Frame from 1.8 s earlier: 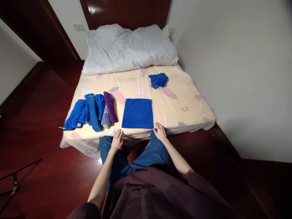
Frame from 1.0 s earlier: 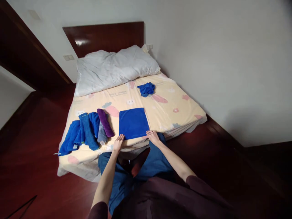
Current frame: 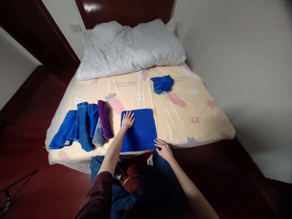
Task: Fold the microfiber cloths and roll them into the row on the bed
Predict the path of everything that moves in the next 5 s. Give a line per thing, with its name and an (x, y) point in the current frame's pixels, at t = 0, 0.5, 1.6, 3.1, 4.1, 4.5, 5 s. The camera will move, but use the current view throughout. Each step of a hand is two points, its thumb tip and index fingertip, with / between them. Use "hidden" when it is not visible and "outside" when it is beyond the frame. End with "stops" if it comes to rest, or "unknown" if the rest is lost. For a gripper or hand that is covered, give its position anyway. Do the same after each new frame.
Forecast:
left hand: (134, 119)/(134, 113) (127, 132)/(125, 124) (124, 147)/(126, 144) (121, 145)/(120, 144) (120, 143)/(120, 143) stops
right hand: (158, 147)/(152, 145) (157, 147)/(152, 142) (159, 145)/(153, 141) (156, 141)/(157, 141) (157, 140)/(157, 143) (157, 140)/(156, 141) (157, 140)/(156, 140)

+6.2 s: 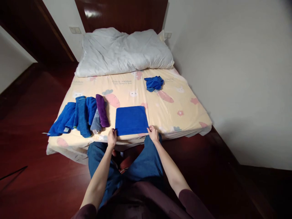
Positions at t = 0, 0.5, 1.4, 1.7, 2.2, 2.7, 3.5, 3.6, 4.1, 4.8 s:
square blue microfiber cloth: (131, 120) (131, 120) (131, 123) (131, 122) (131, 125) (131, 125) (131, 125) (131, 125) (132, 126) (132, 127)
left hand: (115, 130)/(116, 130) (120, 137)/(122, 130) (114, 141)/(119, 133) (115, 134)/(116, 131) (115, 133)/(115, 133) (115, 134)/(115, 130) (115, 137)/(120, 131) (114, 138)/(119, 132) (115, 133)/(115, 131) (115, 132)/(115, 131)
right hand: (148, 128)/(148, 128) (147, 134)/(144, 129) (149, 135)/(144, 131) (148, 132)/(146, 129) (148, 130)/(147, 129) (149, 130)/(149, 126) (149, 133)/(144, 128) (149, 133)/(144, 128) (148, 129)/(148, 128) (148, 129)/(148, 127)

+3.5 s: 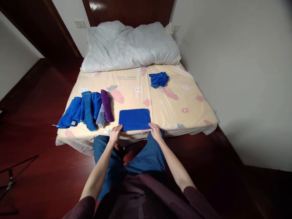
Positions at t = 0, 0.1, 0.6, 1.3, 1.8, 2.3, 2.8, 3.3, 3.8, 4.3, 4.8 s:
left hand: (119, 131)/(124, 126) (118, 132)/(123, 126) (119, 127)/(119, 126) (119, 127)/(119, 126) (119, 126)/(119, 126) (119, 127)/(119, 127) (119, 129)/(119, 125) (123, 133)/(124, 125) (120, 132)/(125, 126) (119, 127)/(119, 125) (118, 125)/(118, 123)

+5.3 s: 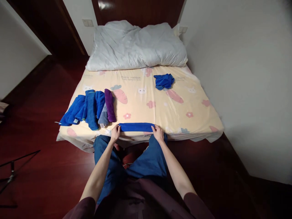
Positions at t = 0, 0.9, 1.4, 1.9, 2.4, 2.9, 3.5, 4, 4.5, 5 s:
square blue microfiber cloth: (136, 127) (137, 127) (138, 126) (136, 127) (137, 125) (131, 117) (123, 112) (111, 116) (113, 121) (108, 116)
left hand: (120, 126)/(120, 124) (128, 133)/(129, 126) (128, 131)/(127, 122) (134, 129)/(132, 131) (131, 120)/(131, 121) (132, 115)/(131, 111) (123, 112)/(122, 109) (112, 116)/(111, 115) (113, 120)/(111, 119) (101, 107)/(89, 102)
right hand: (152, 126)/(152, 126) (151, 130)/(149, 125) (149, 129)/(148, 123) (148, 129)/(145, 126) (148, 130)/(145, 124) (129, 129)/(132, 122) (115, 122)/(117, 116) unknown

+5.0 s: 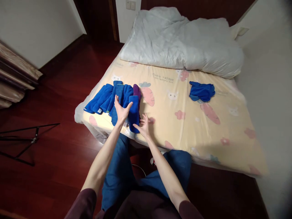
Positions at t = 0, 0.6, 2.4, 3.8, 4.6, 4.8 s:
long blue microfiber cloth: (202, 91) (202, 91) (211, 116) hidden hidden hidden
crumpled teal-blue cloth: (194, 98) (194, 98) (206, 95) (205, 98) (220, 107) (220, 107)
left hand: (132, 104)/(121, 95) (135, 110)/(133, 101) (162, 134)/(166, 127) unknown
right hand: (134, 124)/(144, 114) (129, 127)/(133, 116) (210, 144)/(208, 146) (198, 111)/(199, 103) (204, 115)/(202, 114) (187, 166)/(176, 155)

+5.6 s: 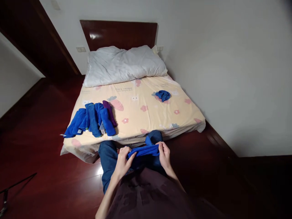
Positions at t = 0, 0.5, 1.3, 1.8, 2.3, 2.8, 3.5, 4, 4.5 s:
long blue microfiber cloth: (144, 152) (137, 160) (151, 151) (136, 158) (125, 163) (146, 110) (155, 132) (150, 101) (149, 108)
left hand: (134, 152)/(131, 155) (132, 153)/(131, 154) (116, 155)/(114, 155) unknown
right hand: (159, 143)/(155, 146) (136, 162)/(136, 161) (184, 145)/(189, 150) unknown

